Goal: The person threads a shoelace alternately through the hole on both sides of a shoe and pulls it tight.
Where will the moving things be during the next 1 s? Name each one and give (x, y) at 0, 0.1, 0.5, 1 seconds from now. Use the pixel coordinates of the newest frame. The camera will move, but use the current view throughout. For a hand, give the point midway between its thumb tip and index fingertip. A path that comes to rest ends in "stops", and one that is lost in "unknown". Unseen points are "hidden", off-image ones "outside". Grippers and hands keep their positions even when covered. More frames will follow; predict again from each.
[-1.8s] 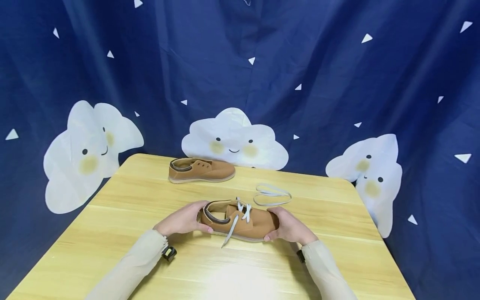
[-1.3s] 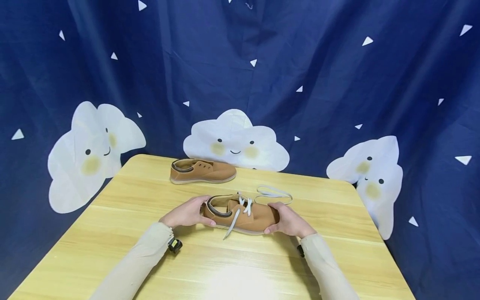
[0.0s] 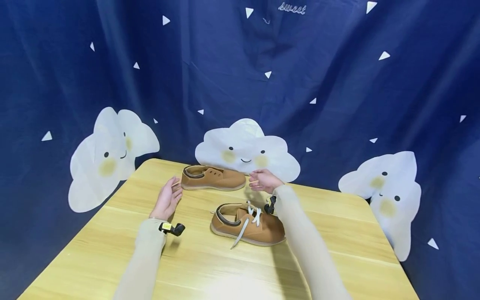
left hand: (174, 179) (173, 179) (174, 178) (185, 185)
right hand: (249, 175) (249, 176) (243, 176) (247, 186)

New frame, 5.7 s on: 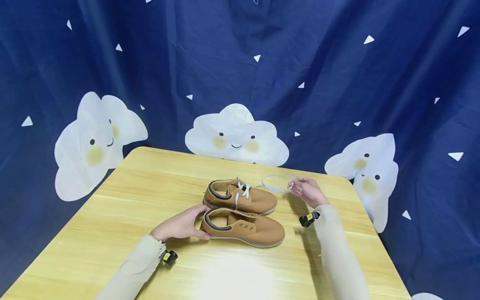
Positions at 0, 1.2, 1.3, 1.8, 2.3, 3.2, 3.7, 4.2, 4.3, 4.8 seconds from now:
white flat shoelace: (279, 187) (266, 187) (258, 195) (261, 205) (262, 211) (262, 216) (250, 262) (252, 267) stops
left hand: (210, 226) (245, 193) (251, 201) (233, 212) (226, 209) (229, 217) (241, 235) (242, 235) (246, 236) (249, 218)
right hand: (291, 181) (268, 189) (264, 197) (274, 206) (276, 210) (270, 224) (248, 238) (249, 245) (248, 244) (255, 241)

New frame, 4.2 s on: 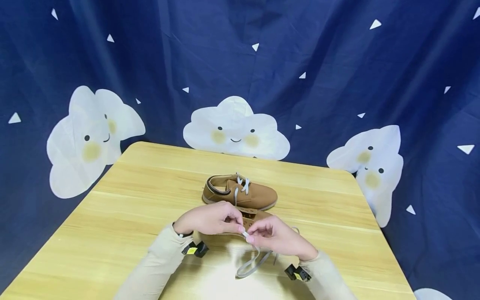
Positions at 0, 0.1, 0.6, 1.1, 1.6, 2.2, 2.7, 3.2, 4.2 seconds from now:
white flat shoelace: (248, 268) (249, 270) (250, 269) (247, 270) (244, 270) (241, 261) (243, 252) stops
left hand: (240, 233) (244, 234) (247, 215) (253, 220) (252, 219) (253, 210) (248, 213) (251, 210) (250, 218)
right hand: (247, 244) (247, 243) (253, 239) (250, 236) (248, 234) (249, 217) (259, 199) (256, 218) (254, 209)

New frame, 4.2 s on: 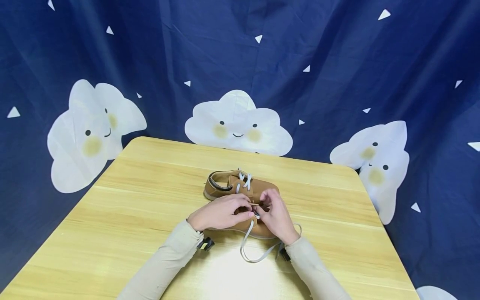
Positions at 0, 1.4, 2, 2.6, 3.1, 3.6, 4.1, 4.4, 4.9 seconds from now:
white flat shoelace: (243, 247) (244, 240) (251, 224) (254, 208) (254, 202) stops
left hand: (251, 215) (246, 218) (245, 217) (245, 216) (245, 215) (245, 216) (245, 216) (246, 215) (240, 219)
right hand: (256, 206) (259, 184) (259, 177) (266, 166) (274, 159) (284, 164) (300, 166) (297, 169) (294, 177)

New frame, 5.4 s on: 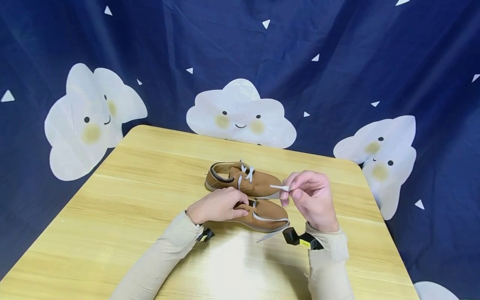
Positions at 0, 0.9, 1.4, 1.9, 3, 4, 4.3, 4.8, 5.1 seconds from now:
white flat shoelace: (257, 209) (257, 215) (266, 237) (265, 238) (264, 238) (257, 209) (255, 208) stops
left hand: (241, 214) (241, 215) (243, 215) (247, 216) (245, 216) (242, 175) (237, 167) (218, 154) (197, 172)
right hand: (290, 191) (257, 216) (257, 218) (253, 219) (251, 216) (272, 209) stops

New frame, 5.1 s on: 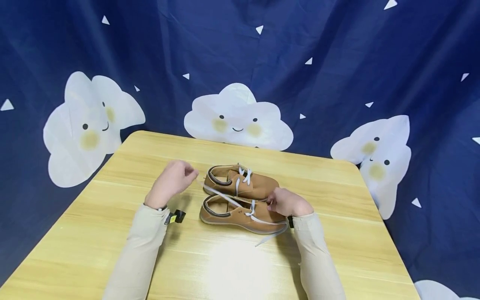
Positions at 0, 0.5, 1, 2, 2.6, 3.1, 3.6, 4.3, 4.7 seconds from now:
left hand: (194, 175) (203, 194) (237, 202) (246, 215) (245, 216) (248, 216) (245, 209) (225, 187) (231, 194)
right hand: (268, 210) (266, 209) (253, 201) (250, 214) (253, 207) (258, 204) (252, 202) (259, 212) (258, 211)

